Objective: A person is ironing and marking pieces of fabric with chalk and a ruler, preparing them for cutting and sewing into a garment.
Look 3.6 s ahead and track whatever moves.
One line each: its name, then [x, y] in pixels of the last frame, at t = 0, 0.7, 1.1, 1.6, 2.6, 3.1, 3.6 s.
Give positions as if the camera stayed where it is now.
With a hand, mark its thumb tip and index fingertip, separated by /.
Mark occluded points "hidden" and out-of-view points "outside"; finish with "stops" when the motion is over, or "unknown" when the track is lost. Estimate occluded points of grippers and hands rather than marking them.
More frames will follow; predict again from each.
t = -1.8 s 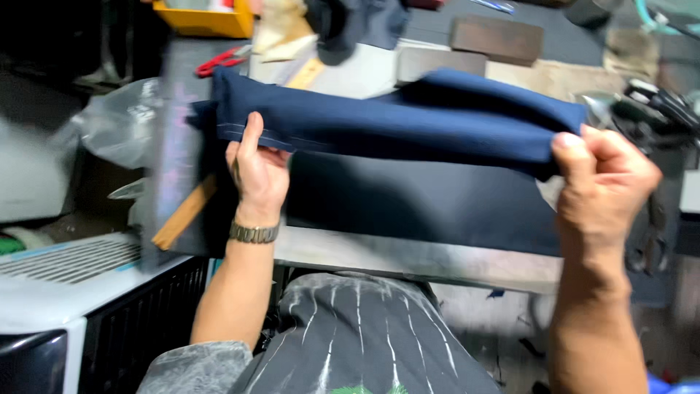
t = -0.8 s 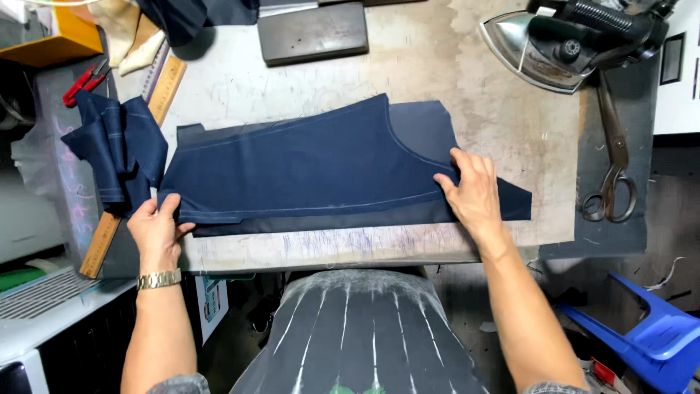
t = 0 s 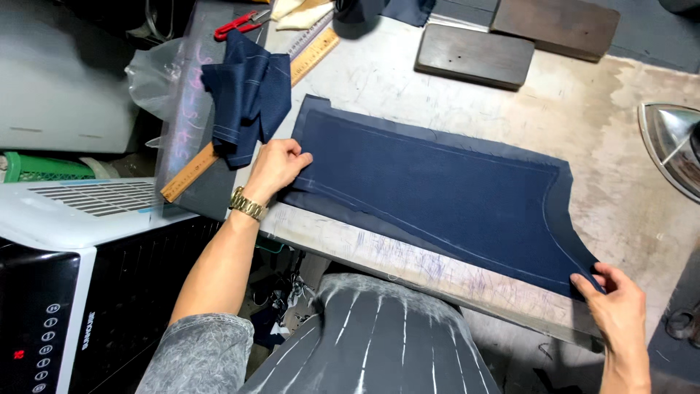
left hand: [307, 157]/[295, 165] [317, 149]/[306, 154] [317, 148]/[307, 151] [320, 146]/[310, 150] [304, 148]/[295, 155] [263, 136]/[254, 120] [257, 131]/[217, 99]
right hand: [573, 275]/[589, 266] [602, 279]/[621, 277] [640, 317]/[651, 307] [609, 286]/[632, 288] [605, 282]/[627, 287] unknown

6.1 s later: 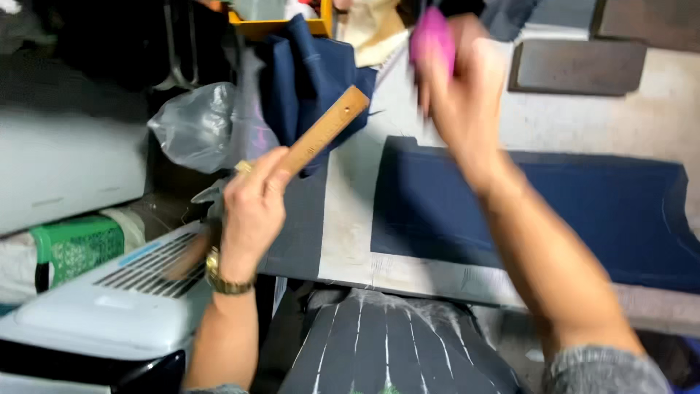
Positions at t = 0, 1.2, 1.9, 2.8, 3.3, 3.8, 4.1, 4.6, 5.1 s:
wooden ruler: [276, 177] [303, 129] [293, 125] [290, 128] [287, 171] [294, 182] [293, 181] [290, 182] [334, 146]
pink tailor's chalk: hidden [410, 169] [405, 154] [404, 154] [402, 231] [404, 231] [399, 218] [397, 217] [406, 239]
left hand: [287, 173]/[289, 152] [331, 136]/[341, 126] [329, 137]/[342, 126] [328, 137]/[340, 126] [327, 184]/[340, 175] [327, 194]/[339, 186] [328, 193]/[339, 184] [327, 193]/[339, 184] [321, 168]/[318, 155]

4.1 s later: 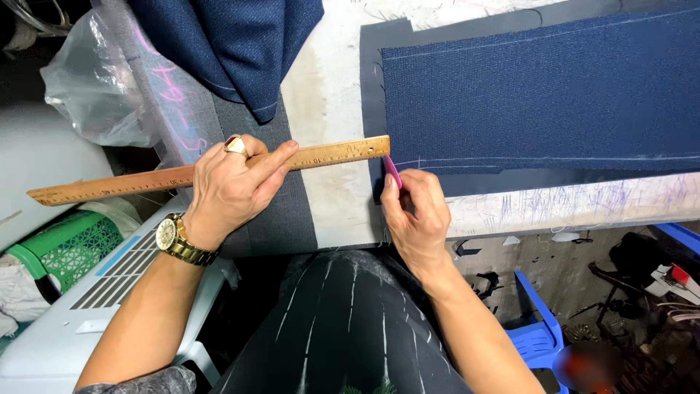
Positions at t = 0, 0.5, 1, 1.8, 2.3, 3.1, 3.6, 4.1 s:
wooden ruler: [210, 173] [209, 173] [232, 100] [362, 126] [362, 125] [359, 125] [357, 128] [363, 134]
pink tailor's chalk: [393, 172] [390, 171] [409, 203] [449, 192] [442, 161] [384, 76] [373, 48] [409, 258]
left hand: [283, 161]/[295, 145] [282, 162]/[296, 144] [236, 149]/[225, 125] [363, 157]/[354, 145] [364, 153]/[356, 144] [364, 156]/[353, 147] [363, 156]/[350, 151] [365, 163]/[357, 152]
right hand: [392, 177]/[392, 183] [390, 175]/[390, 179] [408, 208]/[408, 217] [452, 195]/[447, 203] [447, 163]/[450, 159] [386, 77]/[388, 65] [373, 49]/[376, 56] [411, 262]/[410, 253]

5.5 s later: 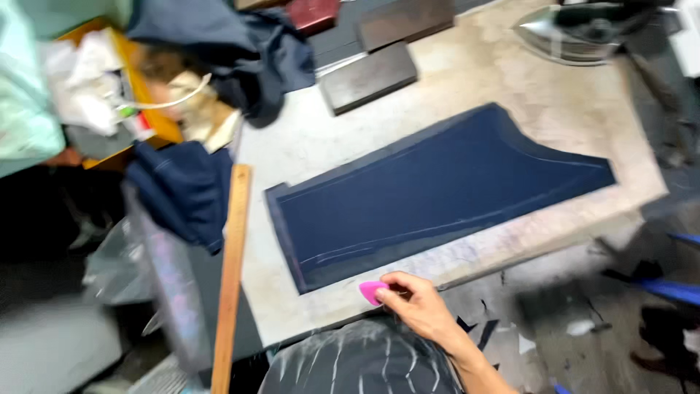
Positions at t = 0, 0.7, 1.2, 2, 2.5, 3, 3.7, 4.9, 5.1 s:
wooden ruler: [231, 282] [232, 263] [209, 253] [413, 173] [418, 148] stops
pink tailor's chalk: [373, 291] [374, 258] [453, 222] [523, 91] [510, 77] [512, 80] [503, 92] stops
left hand: [349, 321]/[349, 314] [246, 271]/[225, 261] [227, 234]/[220, 245] [406, 181]/[398, 189] [411, 154]/[404, 167] stops
right hand: [376, 292]/[375, 290] [371, 263]/[375, 265] [452, 225]/[441, 222] [520, 101]/[517, 100] [511, 80]/[504, 75] [517, 79]/[506, 77] [508, 91]/[498, 92] [503, 88]/[489, 90] [503, 90]/[489, 93]

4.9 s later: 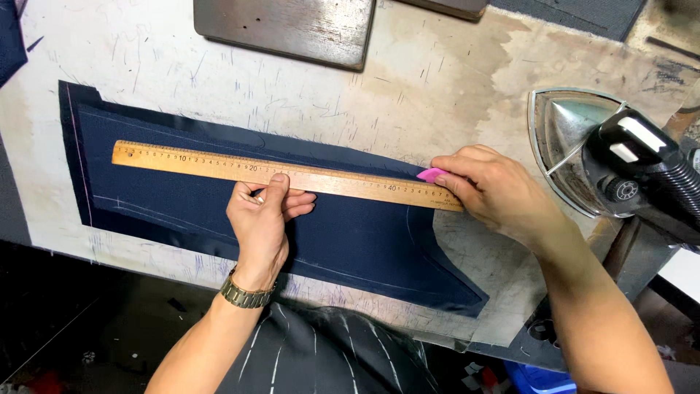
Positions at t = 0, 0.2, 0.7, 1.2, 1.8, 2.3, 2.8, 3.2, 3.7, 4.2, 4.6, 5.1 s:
wooden ruler: [290, 176] [289, 176] [285, 177] [284, 179] [259, 175] [251, 172] [252, 172] [249, 172] [225, 169] [219, 166] [212, 166] [176, 161]
pink tailor's chalk: [432, 174] [429, 175] [402, 173] [357, 168] [353, 169] [352, 169] [310, 162] [280, 158] [283, 159] [266, 157] [223, 148] [221, 148]
left hand: [279, 173]/[270, 182] [279, 175]/[270, 183] [278, 174]/[269, 183] [277, 176]/[270, 184] [252, 171]/[246, 178] [244, 169]/[238, 175] [242, 169]/[238, 176] [242, 170]/[239, 175] [218, 166]/[216, 169] [212, 164]/[212, 168] [205, 164]/[207, 168] [170, 159]/[175, 161]
right hand: [438, 176]/[426, 162] [436, 179]/[423, 165] [407, 178]/[398, 165] [363, 173]/[355, 160] [356, 174]/[354, 161] [355, 173]/[352, 161] [313, 167]/[312, 154] [284, 164]/[283, 149] [288, 164]/[287, 151] [271, 163]/[268, 149] [228, 154]/[226, 139] [224, 155]/[225, 141]

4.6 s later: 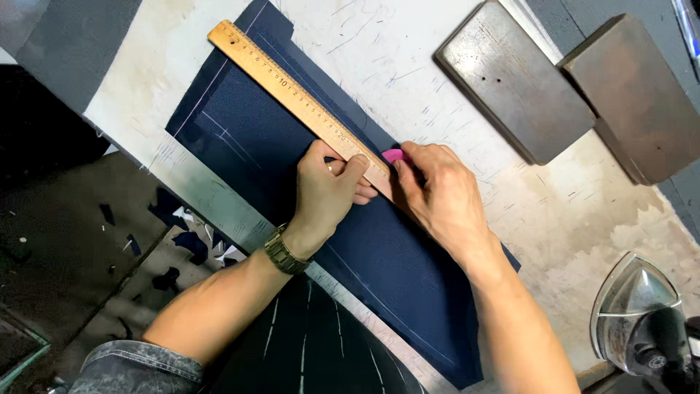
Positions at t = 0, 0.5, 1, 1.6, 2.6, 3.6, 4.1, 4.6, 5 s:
wooden ruler: [361, 160] [338, 138] [330, 130] [321, 121] [303, 106] [282, 88] [279, 86] [278, 84] [272, 80]
pink tailor's chalk: [393, 155] [393, 155] [385, 148] [354, 117] [326, 91] [322, 88] [310, 75] [295, 58] [293, 59]
left hand: [362, 156]/[351, 156] [338, 136]/[331, 135] [331, 131]/[325, 129] [323, 124]/[318, 125] [301, 106]/[298, 107] [280, 86]/[277, 87] [278, 86]/[275, 88] [277, 85]/[277, 86] [270, 81]/[271, 83]
right hand: [396, 164]/[399, 148] [395, 164]/[398, 150] [385, 156]/[387, 140] [355, 127]/[359, 109] [331, 103]/[333, 84] [323, 98]/[328, 79] [314, 86]/[316, 67] [300, 68]/[301, 51] [299, 68]/[301, 50]

